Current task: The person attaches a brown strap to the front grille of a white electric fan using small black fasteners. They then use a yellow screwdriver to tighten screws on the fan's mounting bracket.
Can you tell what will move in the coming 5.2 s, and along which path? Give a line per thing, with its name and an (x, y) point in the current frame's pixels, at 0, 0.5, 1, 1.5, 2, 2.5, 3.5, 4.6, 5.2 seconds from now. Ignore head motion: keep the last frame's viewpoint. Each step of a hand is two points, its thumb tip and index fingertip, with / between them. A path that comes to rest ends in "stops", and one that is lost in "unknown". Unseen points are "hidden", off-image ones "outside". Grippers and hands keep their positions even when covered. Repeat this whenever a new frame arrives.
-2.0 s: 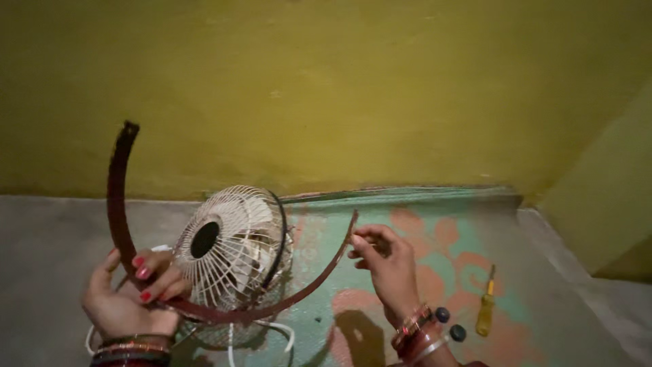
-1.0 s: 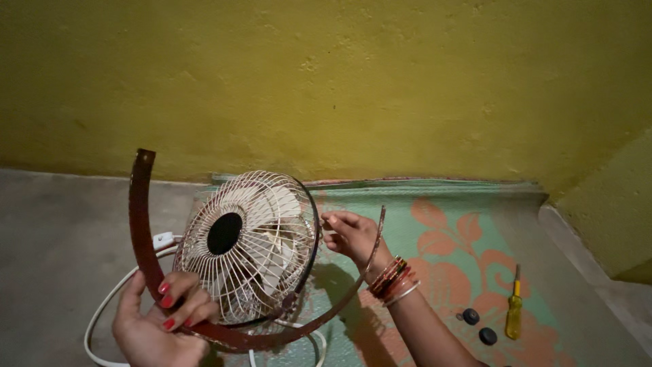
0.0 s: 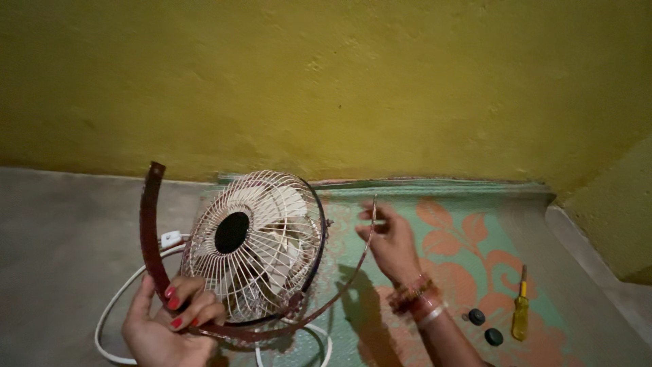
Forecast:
brown curved strap: (236, 333) (249, 285) (237, 166) (239, 165) (236, 181) (226, 181) (233, 184) (237, 186) (231, 181)
small black knob: (476, 317) hidden hidden hidden hidden hidden hidden (417, 293) (356, 219)
left hand: (149, 274)/(166, 295) (129, 251)/(143, 252) (142, 199)/(156, 190) (162, 185)/(169, 180) (162, 206)/(169, 204) (234, 204)/(241, 206) (306, 201)/(275, 194) (316, 210)/(282, 202) (318, 202)/(285, 197)
right hand: (355, 226)/(362, 202) (374, 204)/(367, 169) (334, 215)/(330, 201) (327, 218)/(327, 207) (322, 219)/(319, 204) (319, 221)/(316, 201) (416, 272)/(415, 253) (413, 286)/(415, 283) (353, 230)/(347, 210)

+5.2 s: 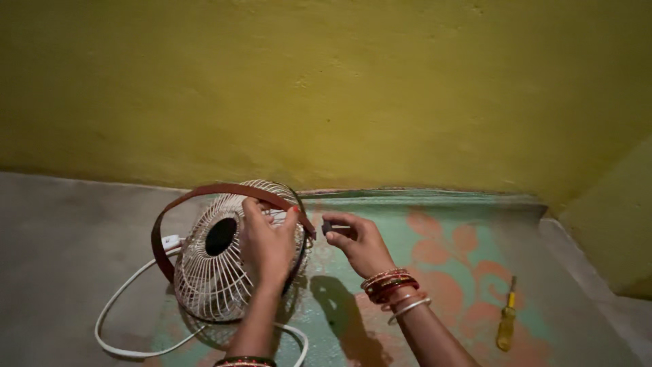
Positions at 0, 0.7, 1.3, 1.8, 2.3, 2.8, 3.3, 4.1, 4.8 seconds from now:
right hand: (329, 237)/(325, 217) (323, 233)/(319, 214) (315, 210)/(324, 225) (319, 207)/(324, 215) (321, 198)/(330, 227) (321, 206)/(330, 233) (324, 209)/(329, 234) (317, 222)/(321, 223) (318, 221)/(321, 220)

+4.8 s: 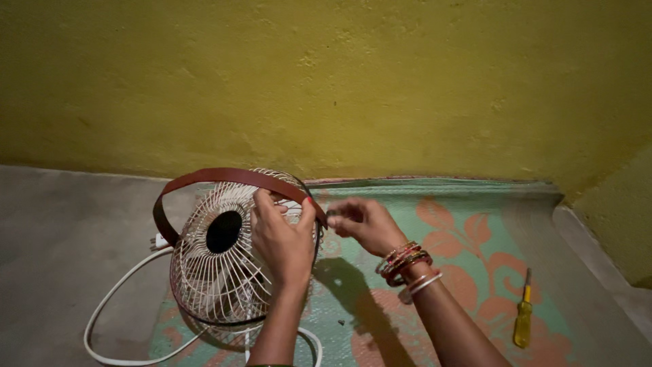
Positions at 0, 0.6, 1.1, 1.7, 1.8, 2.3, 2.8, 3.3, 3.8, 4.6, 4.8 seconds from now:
brown curved strap: (215, 174) (218, 175) (217, 174) (220, 174) (218, 176) (232, 175) (241, 171) (249, 167) (250, 176) (269, 167) (286, 166)
white electric fan: (242, 250) (245, 250) (245, 249) (245, 248) (244, 250) (251, 248) (254, 247) (253, 241) (258, 248) (277, 245) (290, 245)
small black knob: (331, 215) (329, 222) (333, 216) (332, 223) (328, 223) (344, 225) (349, 241) (350, 242) (351, 244) (362, 238) (375, 238)
left hand: (306, 201)/(274, 195) (308, 202)/(277, 197) (309, 203)/(279, 197) (312, 204)/(282, 197) (313, 206)/(282, 199) (330, 210)/(303, 201) (341, 217)/(315, 204) (348, 226)/(324, 210) (341, 227)/(319, 216) (227, 244)/(218, 239) (245, 240)/(214, 233)
right hand: (329, 217)/(332, 216) (328, 216)/(333, 222) (328, 217)/(331, 212) (333, 217)/(332, 217) (333, 211)/(337, 228) (341, 233)/(337, 220) (350, 227)/(345, 241) (349, 236)/(347, 252) (339, 243)/(339, 209) (355, 248)/(356, 229) (367, 251)/(368, 236)

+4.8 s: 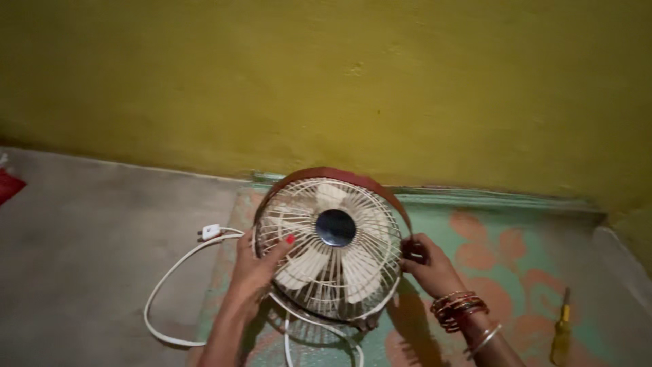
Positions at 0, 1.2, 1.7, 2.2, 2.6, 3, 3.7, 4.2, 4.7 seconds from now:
brown curved strap: (328, 172) (420, 207) (467, 221) (496, 234) (522, 251) (577, 288) outside outside outside
white electric fan: (328, 248) (361, 265) (392, 264) (411, 274) (438, 282) (450, 292) (452, 296) (448, 298) (455, 298)
left hand: (289, 240)/(258, 232) (352, 246)/(312, 201) (393, 252)/(353, 190) (421, 269)/(386, 193) (448, 289)/(426, 201) (468, 315)/(450, 218) (476, 316)/(465, 218) (476, 319)/(449, 215) (487, 284)/(459, 223)
right hand: (401, 259)/(402, 245) (452, 317)/(452, 313) (466, 313)/(457, 307) (468, 318)/(485, 323) (555, 253)/(547, 242) (518, 218)/(517, 203) (486, 220)/(489, 209) (472, 223)/(477, 217) (482, 219)/(482, 210)

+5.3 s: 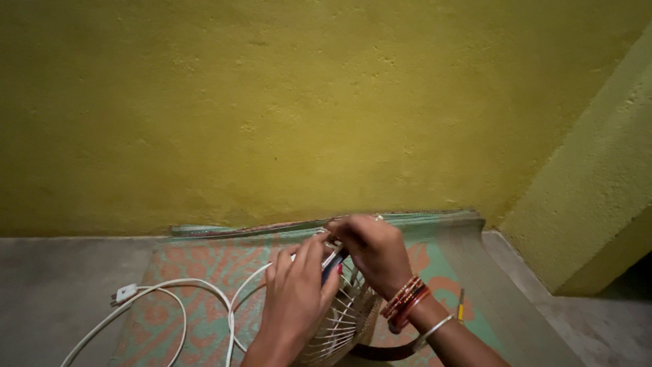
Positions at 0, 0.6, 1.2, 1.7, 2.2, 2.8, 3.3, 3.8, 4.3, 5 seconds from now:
brown curved strap: (395, 352) (400, 351) (406, 359) (410, 359) (400, 360) (407, 358) (413, 364) (408, 300) (403, 291) (418, 292)
white electric fan: (330, 303) (333, 301) (334, 307) (335, 306) (334, 304) (337, 299) (338, 302) (339, 304) (353, 295) (357, 296)
small black knob: (394, 328) (394, 328) (394, 328) (394, 328) (394, 328) (394, 328) (394, 328) (394, 328) (418, 301) (439, 275)
left hand: (335, 270)/(323, 237) (339, 279)/(327, 252) (345, 284)/(337, 238) (344, 283)/(337, 234) (346, 283)/(340, 228) (350, 288)/(347, 228) (350, 285)/(350, 233) (348, 278)/(349, 242) (348, 277)/(347, 242) (358, 271)/(357, 236)
right hand: (338, 231)/(336, 226) (347, 233)/(339, 229) (344, 245)/(346, 237) (359, 251)/(362, 231) (360, 250)/(363, 231) (366, 257)/(363, 245) (366, 260)/(365, 246) (390, 246)/(384, 249) (387, 317)/(389, 307) (433, 282)/(433, 268)

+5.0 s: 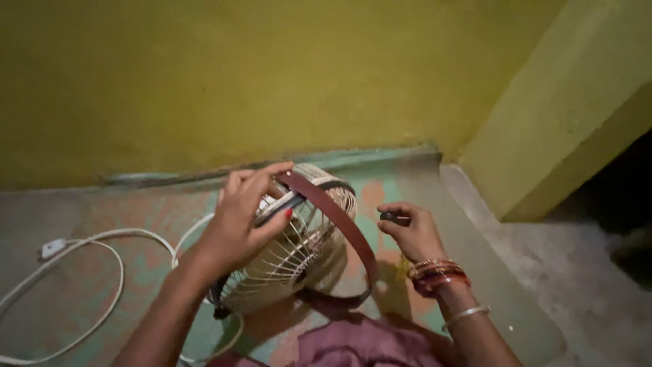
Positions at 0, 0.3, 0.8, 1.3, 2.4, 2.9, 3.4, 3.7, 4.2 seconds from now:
brown curved strap: (352, 234) (354, 239) (349, 244) (345, 233) (353, 213) (356, 213) (356, 221) (356, 218) (354, 225)
white electric fan: (285, 242) (282, 249) (263, 249) (262, 238) (268, 232) stops
small black knob: (387, 216) (356, 179) (295, 169) (287, 158) (286, 140) (283, 138) (289, 142) (292, 145) hidden
left hand: (286, 215)/(286, 176) (289, 216)/(290, 171) (284, 217)/(279, 170) (279, 193)/(272, 166) (290, 177)/(285, 154) (290, 176)/(284, 165) (295, 182)/(286, 170) stops
right hand: (381, 223)/(382, 210) (358, 192)/(358, 170) (299, 184)/(299, 162) (293, 164)/(291, 152) (285, 143)/(296, 134) (284, 132)/(297, 129) (278, 146)/(319, 151) (286, 134)/(296, 130) (279, 136)/(323, 151)

